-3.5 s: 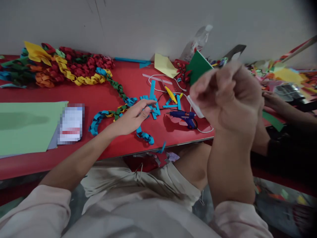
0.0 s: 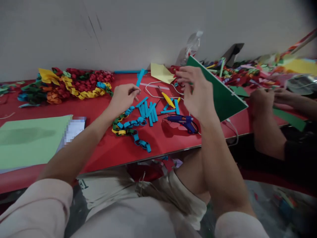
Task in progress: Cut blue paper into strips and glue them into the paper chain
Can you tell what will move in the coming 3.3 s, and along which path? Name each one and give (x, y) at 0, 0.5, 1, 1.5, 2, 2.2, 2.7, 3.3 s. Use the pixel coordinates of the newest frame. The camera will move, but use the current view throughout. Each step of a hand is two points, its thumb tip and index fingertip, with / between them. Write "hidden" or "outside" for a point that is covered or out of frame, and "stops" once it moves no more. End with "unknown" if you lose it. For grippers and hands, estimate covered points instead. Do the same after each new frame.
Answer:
long blue paper strip: (140, 79) (147, 120) (135, 112) (139, 113) (126, 127) (175, 145) (179, 153) (171, 136)
left hand: (139, 92)/(140, 94) (143, 134)/(150, 135) (136, 125)/(140, 125) (148, 126)/(145, 120) (129, 144)/(126, 139) (163, 163)/(167, 159) (172, 169)/(175, 165) (166, 158)/(171, 149)
right hand: (184, 83)/(178, 72) (147, 110)/(152, 119) (154, 113)/(152, 113) (144, 121)/(149, 116) (189, 92)/(172, 103) (189, 91)/(172, 102) (188, 94)/(176, 104) (183, 97)/(169, 111)

